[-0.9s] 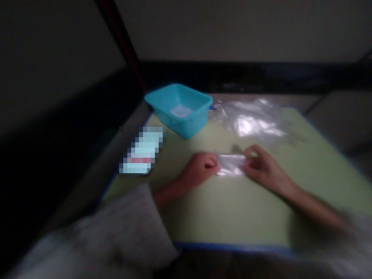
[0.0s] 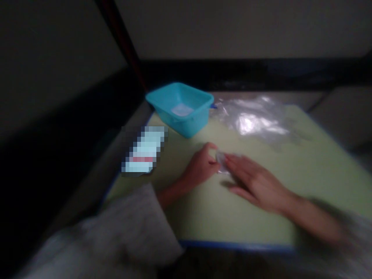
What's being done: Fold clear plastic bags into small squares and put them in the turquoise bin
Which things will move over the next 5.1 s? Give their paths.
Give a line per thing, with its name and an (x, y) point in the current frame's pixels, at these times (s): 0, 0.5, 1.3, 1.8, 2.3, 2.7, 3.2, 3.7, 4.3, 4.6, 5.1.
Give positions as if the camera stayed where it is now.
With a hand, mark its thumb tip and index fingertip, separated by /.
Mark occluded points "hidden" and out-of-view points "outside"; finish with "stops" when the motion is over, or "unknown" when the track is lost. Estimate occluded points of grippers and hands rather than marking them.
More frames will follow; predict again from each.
small folded clear plastic bag: (223, 163) (227, 163) (228, 171) (226, 168) (229, 167) (231, 166) (232, 162) (233, 162) (237, 165) (234, 165) (233, 160)
left hand: (219, 167)/(218, 152) (218, 166)/(218, 151) (230, 187)/(232, 160) (232, 191)/(227, 163) (230, 191)/(226, 162) (228, 191)/(227, 162) (226, 189)/(232, 166) (226, 187)/(230, 161) (224, 165)/(218, 178) (224, 164)/(224, 174) (224, 162)/(227, 152)
right hand: (229, 190)/(223, 163) (227, 197)/(221, 162) (228, 195)/(224, 159) (226, 196)/(223, 160) (233, 192)/(229, 158) (239, 188)/(235, 155) (241, 178)/(236, 174) (239, 177)/(237, 178) (249, 163)/(246, 158) (242, 170)/(235, 165) (241, 164)/(233, 158)

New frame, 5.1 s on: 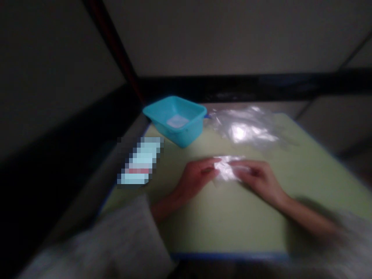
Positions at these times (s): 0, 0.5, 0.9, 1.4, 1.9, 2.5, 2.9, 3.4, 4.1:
small folded clear plastic bag: (227, 168) (225, 173) (226, 172) (226, 171) (213, 163) (219, 157) (220, 160) (222, 160) (239, 132)
turquoise plastic bin: (176, 121) (176, 121) (176, 121) (176, 121) (176, 121) (176, 121) (176, 119) (176, 119) (218, 144)
left hand: (219, 170)/(222, 160) (219, 174)/(221, 165) (219, 174)/(219, 158) (217, 174)/(216, 153) (207, 161)/(206, 143) (185, 143)/(179, 142) (172, 132)/(171, 136) (174, 130)/(172, 135) (184, 155)/(185, 152)
right hand: (235, 172)/(227, 166) (232, 176)/(225, 167) (232, 175)/(225, 159) (230, 176)/(225, 157) (217, 165)/(210, 154) (224, 157)/(218, 149) (226, 158)/(220, 151) (227, 159)/(222, 150) (248, 123)/(243, 111)

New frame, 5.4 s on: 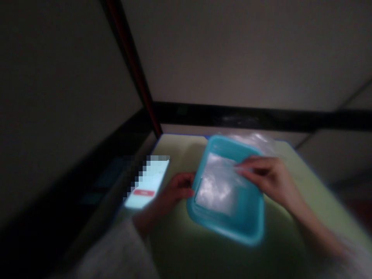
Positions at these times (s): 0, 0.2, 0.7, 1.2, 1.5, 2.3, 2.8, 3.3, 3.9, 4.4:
small folded clear plastic bag: (227, 170) (226, 171) (225, 173) (217, 185) (218, 190) (216, 189) (215, 186) (216, 188) (215, 184) (216, 183)
right hand: (238, 171)/(234, 173) (238, 171)/(235, 172) (239, 169)/(232, 171) (231, 186)/(225, 189) (233, 188)/(213, 178) (233, 191)/(210, 171) (229, 192)/(209, 170) (232, 187)/(212, 174) (231, 197)/(229, 203) (230, 204)/(223, 211)

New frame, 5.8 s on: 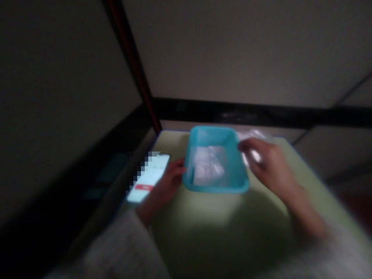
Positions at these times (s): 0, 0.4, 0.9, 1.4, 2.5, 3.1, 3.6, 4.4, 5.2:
small folded clear plastic bag: (208, 165) (190, 147) (187, 142) stops
turquoise plastic bin: (215, 159) (192, 145) (187, 141) stops
clear plastic bag: hidden hidden hidden (244, 151) (221, 174) (235, 201) (227, 202) (223, 204) (225, 212)
left hand: (189, 170)/(189, 166) (179, 155)/(176, 155) (178, 150)/(174, 153) (189, 167)/(187, 170) (206, 181)/(204, 168) (206, 172)/(225, 187) (209, 175)/(213, 176) (203, 185)/(200, 161) (221, 238)/(228, 197)
right hand: (247, 152)/(237, 151) (256, 164)/(252, 161) (244, 164)/(245, 152) (245, 164)/(246, 153) (231, 197)/(223, 183) unknown

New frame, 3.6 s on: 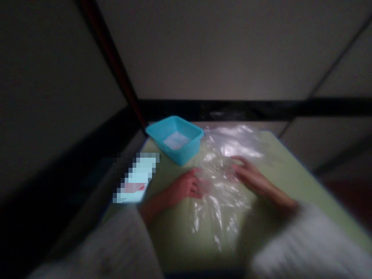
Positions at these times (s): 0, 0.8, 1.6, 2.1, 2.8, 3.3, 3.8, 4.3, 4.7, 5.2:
clear plastic bag: (218, 195) (214, 198) (217, 206) (220, 211) (214, 214) (215, 211) (215, 211) (215, 212) (216, 212) (220, 209)
left hand: (198, 170)/(204, 172) (194, 181)/(190, 159) (214, 232)/(219, 191) (210, 253)/(227, 211) (203, 198)/(204, 176) (201, 200)/(196, 172) (201, 193)/(200, 173) (200, 192)/(202, 173) (199, 193)/(198, 172) (219, 223)/(219, 192)
right hand: (235, 164)/(231, 158) (238, 172)/(232, 161) (237, 220)/(223, 181) (221, 195)/(214, 177) (218, 205)/(213, 175) (230, 194)/(230, 170) (224, 201)/(222, 174) (205, 204)/(203, 177) (222, 207)/(216, 176) (218, 200)/(213, 173)

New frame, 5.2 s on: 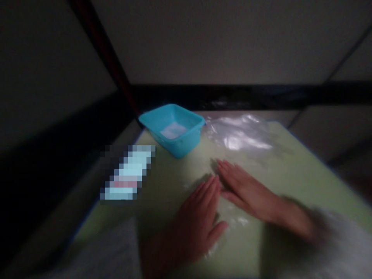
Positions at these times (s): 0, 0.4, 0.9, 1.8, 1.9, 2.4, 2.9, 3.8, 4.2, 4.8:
clear plastic bag: (224, 208) (224, 207) (228, 209) (217, 216) (216, 216) (218, 215) (216, 215) (215, 215) (215, 215) (215, 219)
left hand: (223, 223)/(223, 188) (222, 238)/(221, 191) (222, 234)/(221, 191) (201, 184)/(203, 166) (200, 185)/(202, 167) (199, 179)/(201, 164) (196, 170)/(201, 166) (195, 172)/(202, 167) (194, 168)/(201, 163) (203, 175)/(204, 180)
right hand: (222, 197)/(215, 167) (232, 221)/(218, 176) (269, 217)/(241, 169) (218, 209)/(211, 173) (225, 207)/(217, 172) (245, 173)/(239, 166) (242, 168)/(241, 174) (239, 173)/(236, 175) (239, 173)/(238, 177) (242, 177)/(232, 172)

